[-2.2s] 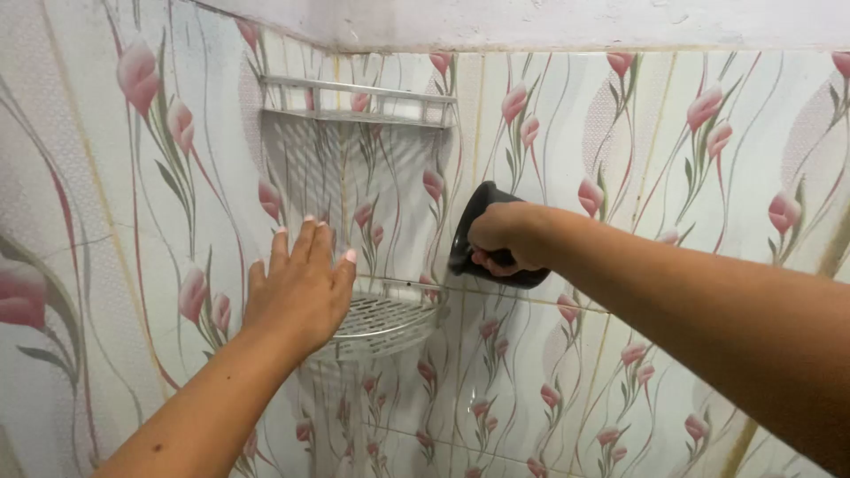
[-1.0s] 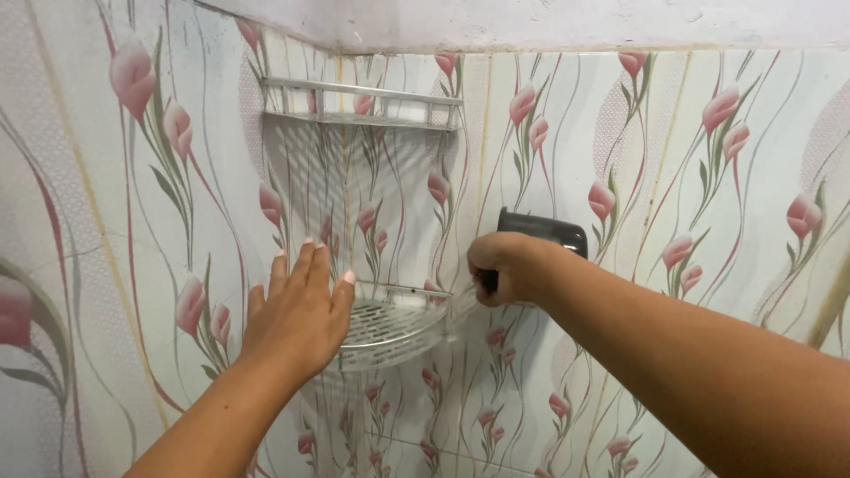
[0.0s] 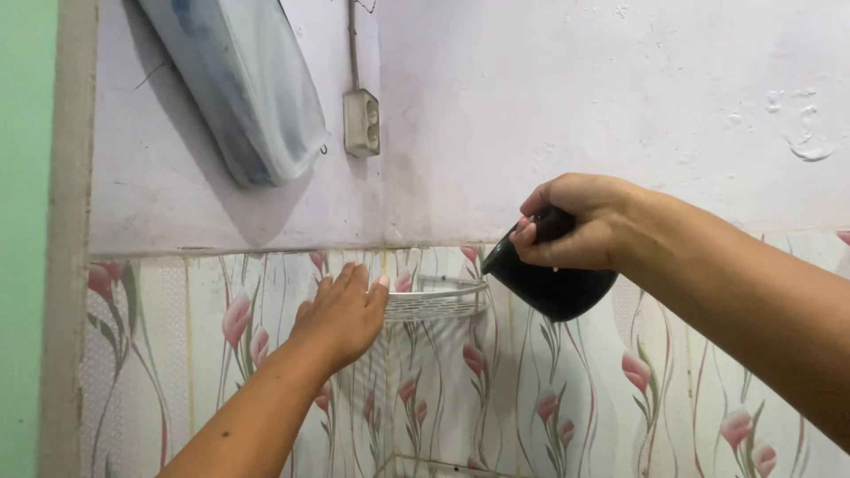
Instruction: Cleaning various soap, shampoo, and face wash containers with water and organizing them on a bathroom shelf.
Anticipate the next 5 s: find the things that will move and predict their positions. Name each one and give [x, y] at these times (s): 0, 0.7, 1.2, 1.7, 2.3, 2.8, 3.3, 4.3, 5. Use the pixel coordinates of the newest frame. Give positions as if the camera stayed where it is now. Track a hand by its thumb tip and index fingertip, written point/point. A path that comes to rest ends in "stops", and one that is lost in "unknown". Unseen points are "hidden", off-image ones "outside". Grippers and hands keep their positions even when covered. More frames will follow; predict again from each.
black plastic water dipper: [551, 272] [416, 259] [445, 258] [585, 273] outside hidden hidden hidden hidden
left hand: [383, 286]/[360, 267] [322, 335]/[322, 310] [359, 341]/[355, 316] [482, 312]/[454, 281] outside/[843, 325] unknown
right hand: [524, 206]/[530, 223] [405, 281]/[407, 282] [461, 306]/[454, 302] [597, 253]/[589, 259] outside unknown

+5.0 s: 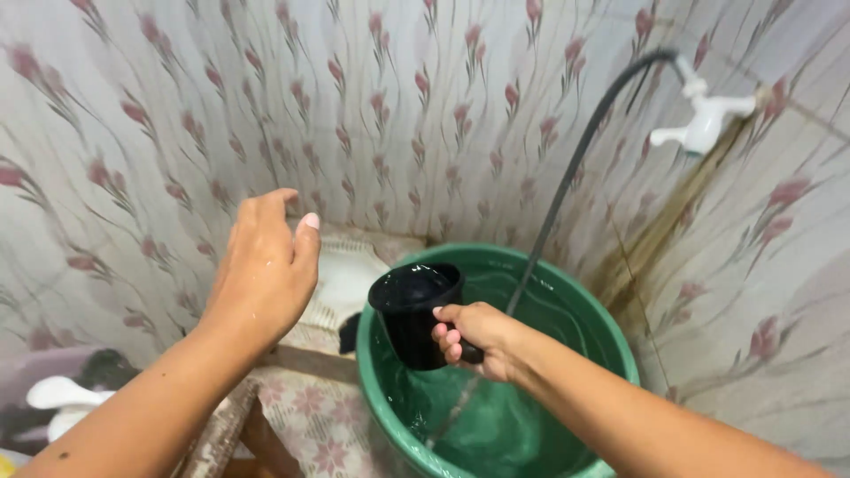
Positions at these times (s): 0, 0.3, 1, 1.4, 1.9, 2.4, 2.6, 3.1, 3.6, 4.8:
black plastic water dipper: [417, 313] [327, 237] hidden hidden hidden hidden hidden hidden hidden hidden
left hand: [311, 223]/[288, 193] [149, 126]/[104, 81] unknown
right hand: [439, 311]/[444, 322] [373, 221]/[386, 235] unknown

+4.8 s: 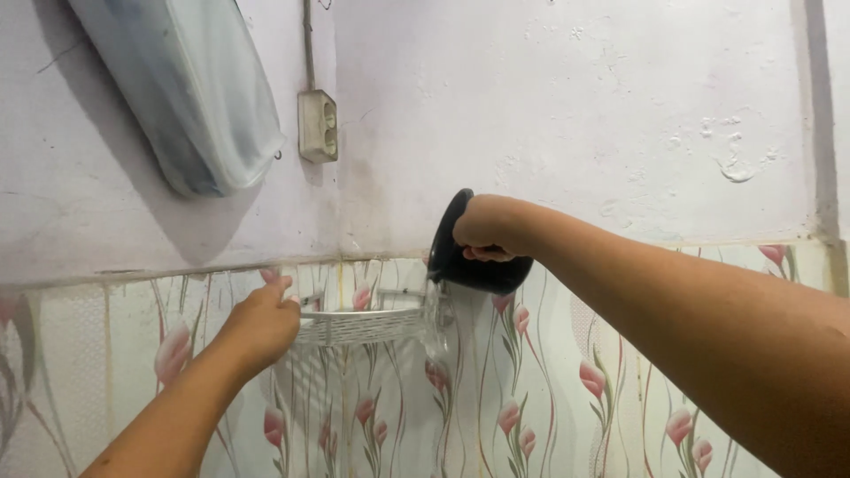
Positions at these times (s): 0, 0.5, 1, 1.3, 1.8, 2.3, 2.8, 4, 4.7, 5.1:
black plastic water dipper: [479, 252] [485, 255] [531, 289] [537, 332] [537, 326] [672, 325] outside hidden hidden hidden
left hand: [292, 298]/[286, 278] [326, 296]/[317, 276] [365, 305]/[357, 287] [411, 337]/[406, 332] [440, 373]/[429, 353] [574, 357]/[556, 336] outside unknown
right hand: [463, 238]/[463, 249] [471, 238]/[471, 251] [522, 265]/[525, 275] [540, 362]/[556, 361] [539, 387]/[541, 375] [686, 329]/[689, 335] outside unknown

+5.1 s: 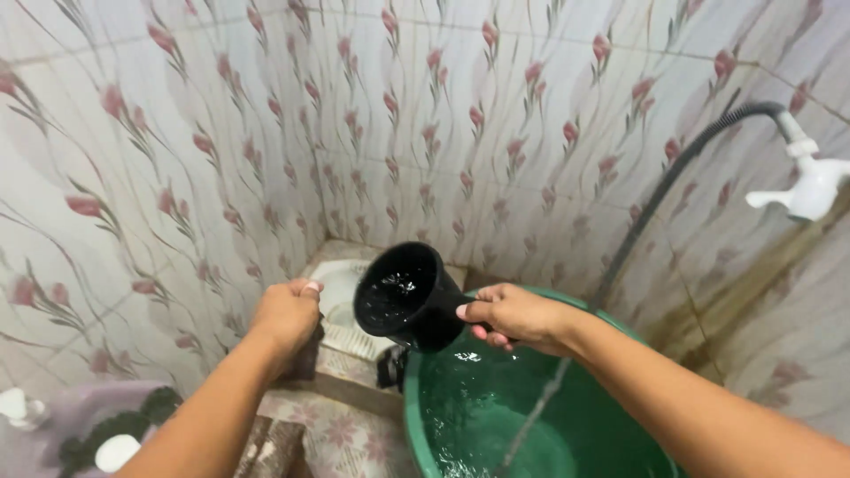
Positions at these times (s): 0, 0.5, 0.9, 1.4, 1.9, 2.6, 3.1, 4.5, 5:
black plastic water dipper: [409, 296] [222, 192] [220, 208] [189, 248] [170, 223] [190, 271] [161, 285] [131, 364] [123, 356]
left hand: [316, 285]/[316, 289] [247, 262]/[259, 265] [214, 225]/[218, 234] [170, 245]/[149, 267] [149, 222]/[133, 253] [165, 287]/[172, 301] [163, 356]/[175, 355] [172, 438]/[171, 407] [153, 443]/[149, 410]
right hand: [459, 314]/[480, 326] [353, 243]/[375, 253] [354, 224]/[357, 260] [295, 264]/[291, 264] [299, 266]/[306, 266] [259, 269]/[296, 305] [259, 306]/[299, 319] [257, 374]/[291, 358] [242, 373]/[277, 351]

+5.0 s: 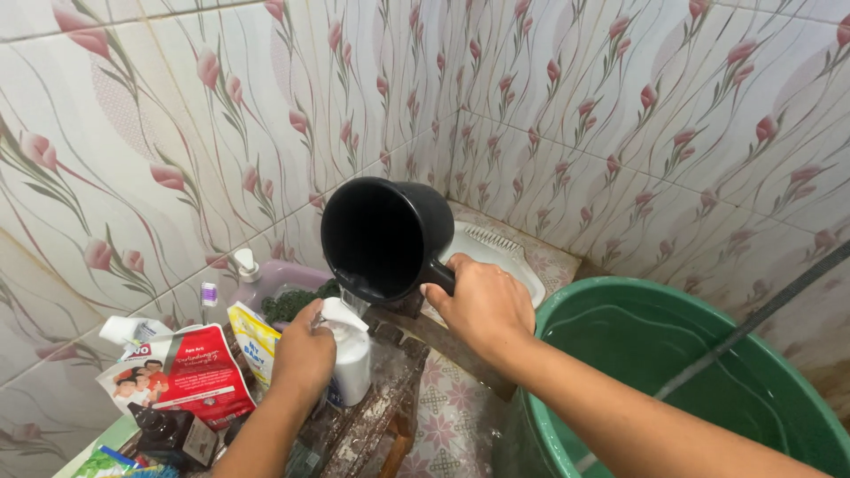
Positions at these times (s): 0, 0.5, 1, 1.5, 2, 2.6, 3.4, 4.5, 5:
black plastic water dipper: [386, 239] [382, 218] [500, 218] [633, 350] [603, 392] [603, 392] hidden hidden hidden
yellow My Baby wash refill pouch: [258, 348] [258, 348] [258, 348] [258, 348] [258, 348] [258, 348] [232, 290] hidden hidden
left hand: [322, 329]/[317, 302] [301, 295]/[303, 283] [388, 268]/[383, 260] [483, 285]/[476, 277] [409, 263]/[404, 253] [211, 317]/[211, 298] [190, 283]/[188, 267] unknown
right hand: [426, 289]/[452, 279] [422, 275]/[449, 270] [507, 266]/[520, 292] [611, 330]/[607, 333] [531, 251]/[535, 262] [292, 320]/[299, 315] [243, 243]/[258, 240] unknown

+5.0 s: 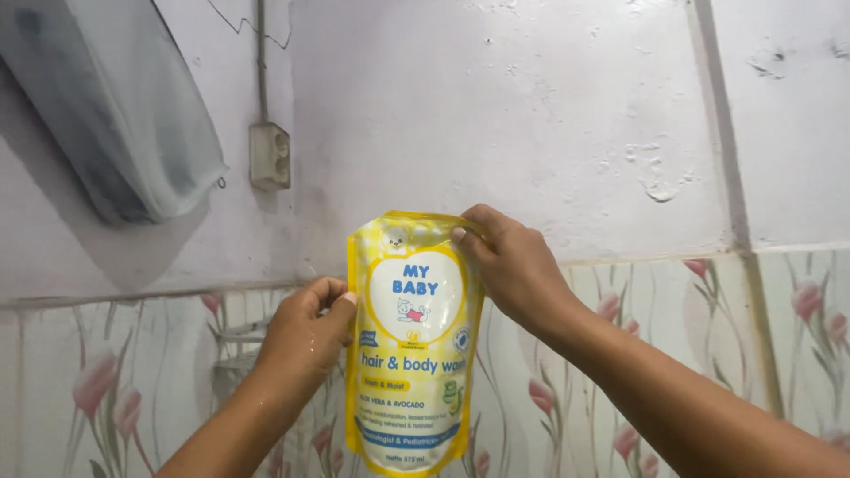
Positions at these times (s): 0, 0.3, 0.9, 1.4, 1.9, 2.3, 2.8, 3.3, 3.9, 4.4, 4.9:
yellow My Baby wash refill pouch: [413, 345] [327, 300] [264, 258] [202, 280] [186, 276] [185, 282] [193, 289] [179, 290] [232, 255] hidden hidden
left hand: [355, 298]/[363, 301] [274, 258]/[281, 264] [211, 216]/[224, 224] [149, 247]/[152, 248] [147, 257]/[126, 252] [165, 284]/[140, 279] [168, 289]/[144, 282] [174, 288]/[137, 256] [364, 322]/[338, 276] [528, 425]/[495, 366] outside
right hand: [457, 229]/[463, 230] [380, 199]/[379, 202] [320, 165]/[319, 170] [253, 200]/[253, 203] [208, 260]/[227, 264] [208, 286]/[225, 290] [216, 306]/[241, 295] [246, 278]/[270, 266] [440, 278]/[460, 257] [649, 362]/[676, 337] outside

